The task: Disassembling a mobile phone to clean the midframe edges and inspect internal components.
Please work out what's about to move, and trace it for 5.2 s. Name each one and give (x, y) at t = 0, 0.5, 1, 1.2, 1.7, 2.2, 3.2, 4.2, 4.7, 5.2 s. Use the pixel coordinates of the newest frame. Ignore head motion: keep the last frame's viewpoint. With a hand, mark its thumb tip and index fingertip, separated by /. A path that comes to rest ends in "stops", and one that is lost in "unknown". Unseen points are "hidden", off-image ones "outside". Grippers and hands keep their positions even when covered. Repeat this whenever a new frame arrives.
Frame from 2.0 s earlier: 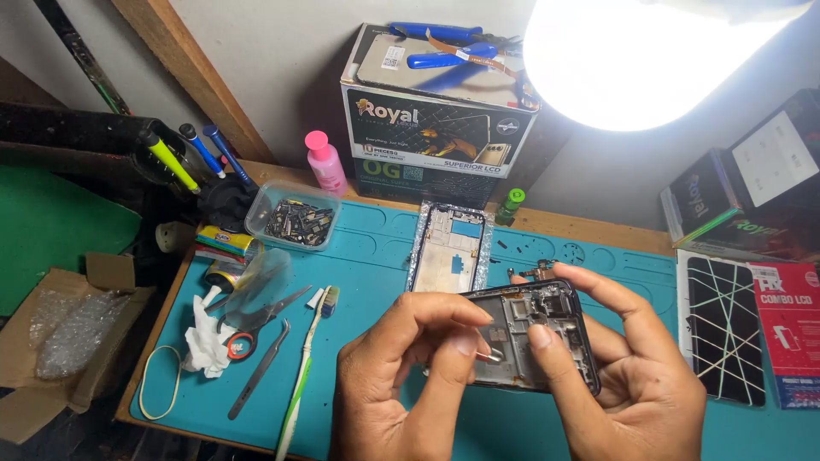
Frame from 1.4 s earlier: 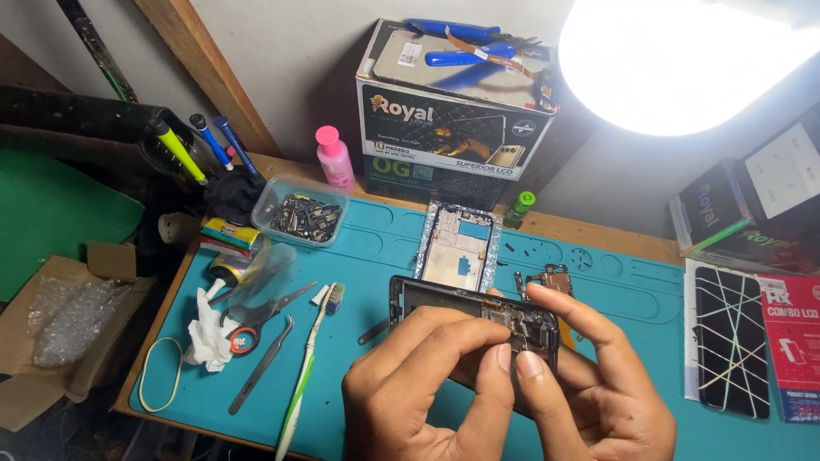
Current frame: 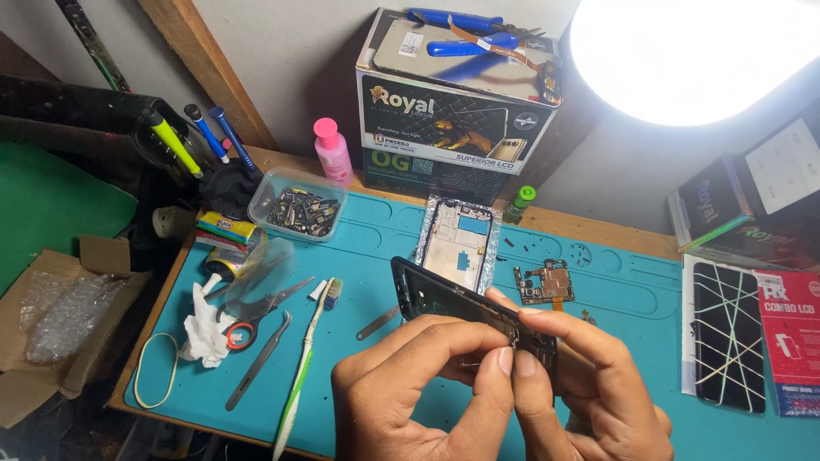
black-edged phone midframe: (471, 318) (480, 318) (481, 319) (483, 319) (474, 328) (470, 347) (484, 328) (492, 330) (612, 257) (589, 260)
small silver metal bracket: hidden hidden hidden hidden hidden hidden hidden (447, 324) (319, 304) hidden
left hand: (496, 353)/(511, 347) (498, 346)/(513, 349) (490, 350)/(509, 357) (494, 349)/(512, 360) (497, 352)/(514, 357) (497, 348)/(511, 350) (491, 344)/(505, 356) (415, 323)/(452, 318) (352, 292)/(362, 294) (400, 239)/(401, 240)
right hand: (523, 351)/(523, 318) (522, 350)/(516, 317) (520, 342)/(508, 319) (526, 344)/(514, 318) (525, 348)/(524, 297) (526, 346)/(530, 289) (504, 348)/(513, 300) (538, 335)/(562, 271) (685, 284)/(679, 247) (670, 292)/(658, 242)

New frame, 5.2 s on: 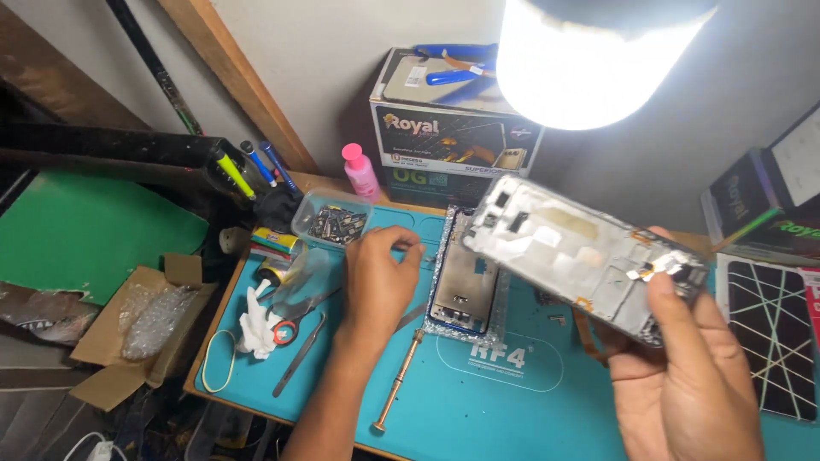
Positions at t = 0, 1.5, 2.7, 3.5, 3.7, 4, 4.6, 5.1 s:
black-edged phone midframe: (583, 256) (532, 290) (518, 314) (522, 316) (522, 316) (518, 318) (519, 318) (512, 312)
left hand: (418, 246)/(419, 247) (529, 321)/(543, 320) (508, 310)/(520, 317) (500, 317)/(517, 318) (496, 316)/(514, 318) (496, 321)/(508, 330) stops
right hand: (656, 282)/(651, 237) (553, 320)/(564, 277) (530, 327)/(543, 274) (533, 321)/(539, 272) (535, 319)/(533, 277) (533, 320)/(535, 286) (525, 322)/(517, 286) (514, 323)/(523, 281)

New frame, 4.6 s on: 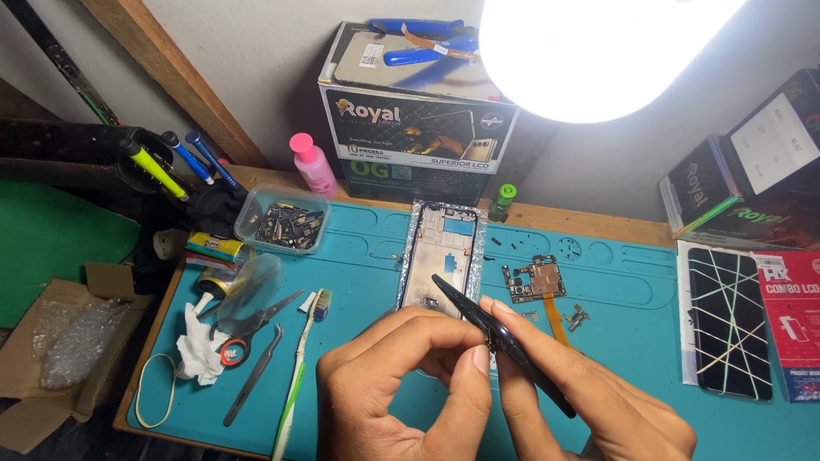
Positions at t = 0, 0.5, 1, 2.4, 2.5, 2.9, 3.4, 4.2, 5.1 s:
black-edged phone midframe: (500, 338) (491, 330) (489, 332) (493, 321) (495, 317) (494, 310) (477, 329) (476, 340) (470, 325)
left hand: (474, 350)/(489, 352) (474, 346)/(485, 355) (472, 346)/(481, 353) (468, 335)/(480, 332) (474, 333)/(484, 329) (484, 331)/(495, 324) (462, 325)/(471, 332) (468, 322)/(469, 336) (454, 309)/(463, 309)
right hand: (506, 341)/(496, 303) (493, 341)/(502, 294) (487, 347)/(498, 301) (495, 335)/(500, 303) (496, 335)/(501, 300) (505, 320)/(520, 289) (482, 338)/(503, 285) (487, 340)/(499, 276) (511, 313)/(511, 257)

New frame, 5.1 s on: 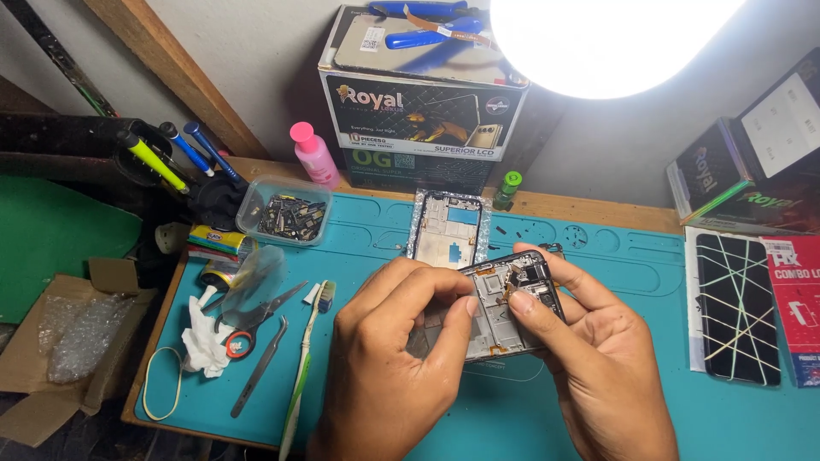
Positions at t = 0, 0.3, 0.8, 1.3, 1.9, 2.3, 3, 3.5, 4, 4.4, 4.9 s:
black-edged phone midframe: (477, 314) (476, 315) (577, 265) (726, 230) (566, 266) (466, 312) (465, 314) (473, 300) (479, 294) stops
left hand: (461, 297)/(470, 297) (469, 293)/(475, 295) (454, 289)/(459, 301) (498, 303)/(502, 302) (423, 270)/(436, 263) (487, 290)/(495, 273) (485, 291)/(491, 289) (488, 297)/(488, 301) (497, 313)/(494, 310) (494, 309)/(492, 315) (499, 315)/(496, 314)
right hand: (518, 301)/(517, 244) (512, 302)/(514, 247) (644, 267)/(666, 215) (804, 259)/outside (647, 266)/(656, 208) (518, 302)/(520, 245) (503, 312)/(510, 254) (499, 314)/(519, 263) stops

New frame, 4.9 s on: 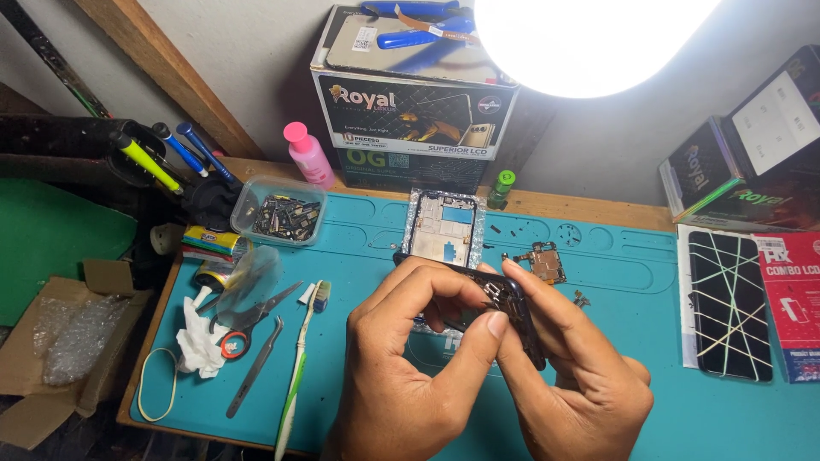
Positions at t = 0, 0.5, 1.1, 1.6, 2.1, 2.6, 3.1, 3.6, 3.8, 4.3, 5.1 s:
black-edged phone midframe: (471, 295) (470, 308) (473, 323) (471, 329) (465, 330) (464, 328) (461, 326) (459, 326) (454, 305) (456, 262) (456, 263)
left hand: (489, 315)/(486, 313) (473, 304)/(470, 313) (467, 300)/(465, 310) (479, 326)/(482, 286) (487, 319)/(478, 290) (488, 318)/(481, 291) (482, 316)/(477, 293) (490, 322)/(478, 291) (485, 309)/(473, 288) (485, 304)/(480, 298) (491, 304)/(486, 305)
right hand: (491, 312)/(514, 268) (491, 312)/(517, 265) (490, 322)/(509, 266) (506, 322)/(507, 259) (514, 326)/(504, 266) (511, 323)/(503, 266) (504, 326)/(500, 269) (515, 319)/(507, 267) (516, 325)/(516, 272) (505, 334)/(520, 274) (504, 323)/(512, 273)

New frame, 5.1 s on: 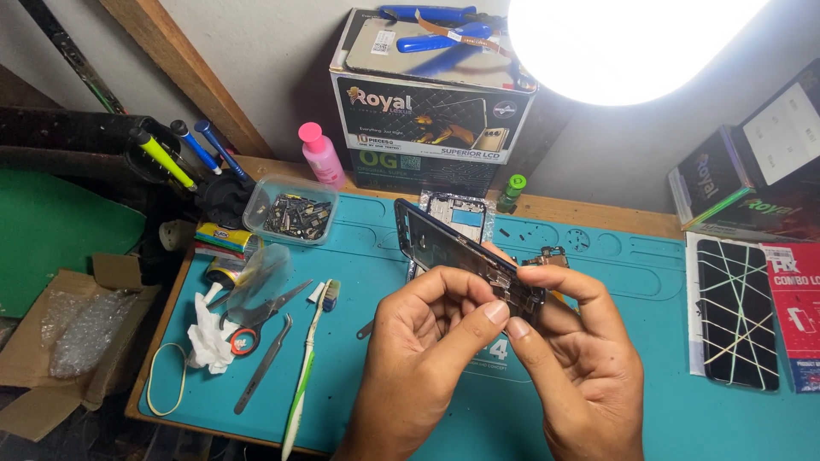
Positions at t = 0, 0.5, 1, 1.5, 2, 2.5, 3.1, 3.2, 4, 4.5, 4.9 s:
black-edged phone midframe: (469, 264) (471, 267) (475, 273) (477, 273) (480, 269) (480, 267) (473, 267) (471, 267) (474, 269) (473, 269) (485, 275)
left hand: (503, 305)/(498, 307) (501, 304)/(495, 302) (502, 303)/(497, 300) (504, 299)/(490, 283) (506, 303)/(513, 282) (502, 304)/(506, 286) (498, 295)/(502, 296) (497, 294)/(501, 295) (513, 302)/(507, 290) (510, 304)/(505, 292) (499, 299)/(494, 285)
right hand: (516, 324)/(524, 275) (518, 320)/(524, 277) (523, 307)/(531, 282) (527, 308)/(534, 278) (530, 302)/(538, 282) (521, 304)/(530, 286) (515, 307)/(522, 287) (515, 308)/(521, 287) (518, 303)/(526, 280) (516, 307)/(524, 284) (522, 303)/(536, 271)

